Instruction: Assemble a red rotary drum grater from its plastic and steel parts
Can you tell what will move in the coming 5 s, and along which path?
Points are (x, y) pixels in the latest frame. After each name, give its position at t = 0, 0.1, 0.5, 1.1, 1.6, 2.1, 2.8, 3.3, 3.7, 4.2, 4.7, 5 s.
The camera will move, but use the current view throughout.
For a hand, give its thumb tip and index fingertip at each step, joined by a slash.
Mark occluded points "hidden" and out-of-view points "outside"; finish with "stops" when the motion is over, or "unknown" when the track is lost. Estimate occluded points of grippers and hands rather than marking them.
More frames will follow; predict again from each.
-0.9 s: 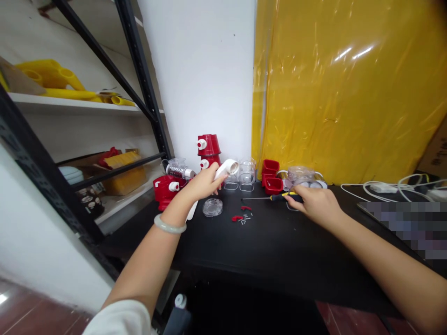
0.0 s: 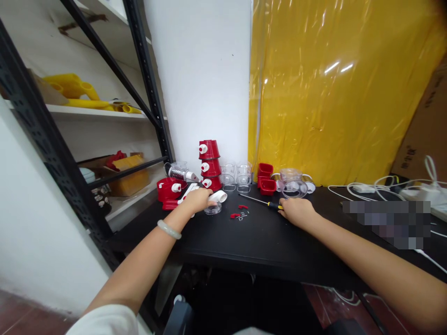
black and yellow screwdriver: (269, 204) (269, 203) (270, 203) (270, 204) (269, 202) (269, 203) (287, 208) stops
red grater base: (209, 150) (209, 150) (209, 150) (209, 150) (209, 150) (211, 149) (210, 144) (257, 198) (264, 212) (269, 214) stops
clear plastic grater housing: (292, 183) (292, 183) (292, 183) (292, 183) (292, 183) (292, 183) (292, 183) (292, 183) (296, 182) (286, 162) (271, 172) (253, 168)
left hand: (216, 204)/(212, 198) (217, 204)/(212, 197) (217, 206)/(212, 196) (208, 181)/(200, 169) (213, 147)/(187, 138) (210, 148)/(203, 141) (216, 149)/(203, 136) (262, 209)/(249, 184) (270, 227)/(255, 199) (277, 231)/(257, 199) (265, 192)/(253, 177) (261, 186)/(240, 165)
right hand: (282, 210)/(285, 207) (282, 210)/(286, 207) (287, 211)/(288, 205) (288, 213)/(288, 207) (275, 212)/(279, 208) (273, 207)/(280, 207) (286, 187)/(292, 189) (275, 175)/(284, 163) (285, 172)/(291, 159) (301, 153)/(307, 147) (285, 170)/(284, 161) (265, 184)/(273, 165)

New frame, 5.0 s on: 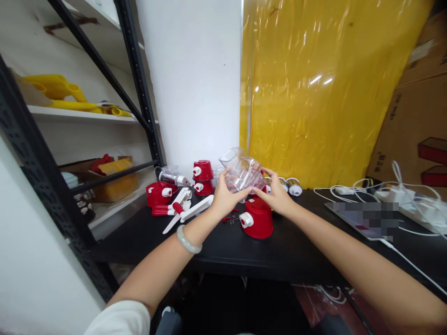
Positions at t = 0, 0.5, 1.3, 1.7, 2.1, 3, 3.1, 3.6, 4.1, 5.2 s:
clear plastic grater housing: (243, 173) (265, 183) (266, 192) (260, 192) (261, 194) (260, 190) (260, 190) (262, 192) (263, 190) (264, 196)
left hand: (251, 190)/(231, 170) (268, 216)/(250, 178) (261, 223)/(253, 194) (261, 221)/(254, 203) (262, 221)/(254, 201) (262, 222)/(253, 200) (262, 222)/(254, 200) (263, 221)/(258, 199) (262, 222)/(254, 200) (262, 222)/(254, 195)
right hand: (254, 188)/(263, 170) (255, 171)/(266, 153) (272, 179)/(260, 161) (266, 180)/(254, 166) (254, 180)/(257, 161) (260, 181)/(248, 168) (259, 181)/(248, 168) (255, 177)/(249, 169) (267, 180)/(248, 169) (249, 169)/(256, 171)

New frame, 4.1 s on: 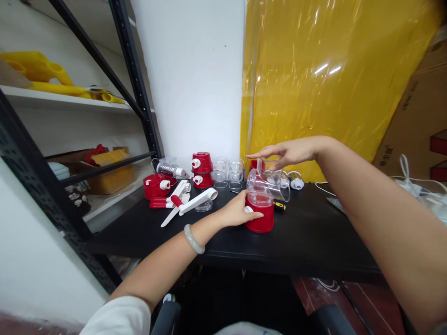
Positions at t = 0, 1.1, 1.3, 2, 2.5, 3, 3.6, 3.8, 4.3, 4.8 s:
white crank handle with red grip: (197, 201) (197, 201) (197, 201) (197, 201) (197, 201) (197, 201) (199, 200) (202, 197) (196, 185) (158, 180)
left hand: (263, 216)/(255, 193) (263, 216)/(255, 188) (264, 216)/(255, 188) (263, 215)/(253, 188) (269, 217)/(257, 192) (269, 217)/(257, 191) (205, 198)/(204, 189) (208, 203)/(205, 200) (200, 187)/(198, 183) (164, 176)/(155, 172)
right hand: (271, 172)/(250, 160) (251, 161)/(258, 163) (253, 166)/(261, 171) (256, 171)/(263, 172) (256, 174)/(247, 164) (255, 164)/(253, 164) (253, 162)/(252, 159) (252, 164)/(252, 158) (265, 168)/(255, 149) (272, 173)/(261, 153)

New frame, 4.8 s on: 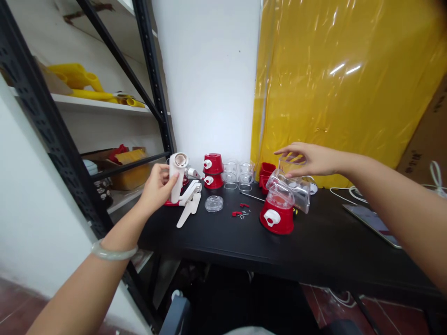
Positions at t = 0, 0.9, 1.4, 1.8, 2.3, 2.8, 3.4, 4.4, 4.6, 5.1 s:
white crank handle with red grip: (176, 178) (206, 203) (236, 183) (248, 169) (246, 164) (248, 167) (254, 172) stops
perforated steel grater drum: (311, 186) (311, 186) (311, 178) (311, 174) (319, 180) (343, 183) (329, 198) (317, 196) (309, 191) (302, 191)
left hand: (180, 175)/(172, 171) (212, 196)/(209, 196) (240, 181)/(237, 181) (251, 171)/(249, 171) (249, 168)/(246, 168) (250, 173)/(247, 171) (256, 179)/(255, 172) stops
right hand: (286, 175)/(274, 156) (322, 166)/(316, 162) unknown

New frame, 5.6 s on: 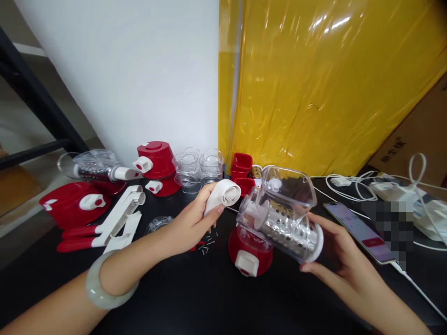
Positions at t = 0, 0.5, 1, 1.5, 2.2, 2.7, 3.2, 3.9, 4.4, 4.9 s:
white crank handle with red grip: (219, 199) (219, 200) (218, 198) (218, 200) (209, 187) (194, 197) (203, 200) (205, 197) (215, 189) (216, 190)
perforated steel grater drum: (289, 229) (286, 228) (290, 231) (284, 226) (269, 210) (251, 203) (251, 202) (250, 202) (250, 202) hidden
left hand: (222, 207)/(223, 189) (223, 207)/(225, 190) (222, 206)/(223, 188) (223, 207)/(225, 187) (212, 197)/(213, 182) (199, 202)/(203, 177) (208, 205)/(214, 184) (209, 209)/(214, 181) (211, 186)/(220, 166) (218, 186)/(227, 176)
right hand: (304, 262)/(314, 213) (299, 255)/(308, 210) (316, 231)/(311, 238) (314, 232)/(314, 241) (298, 200)/(300, 210) (277, 188)/(275, 196) (275, 187)/(278, 199) unknown

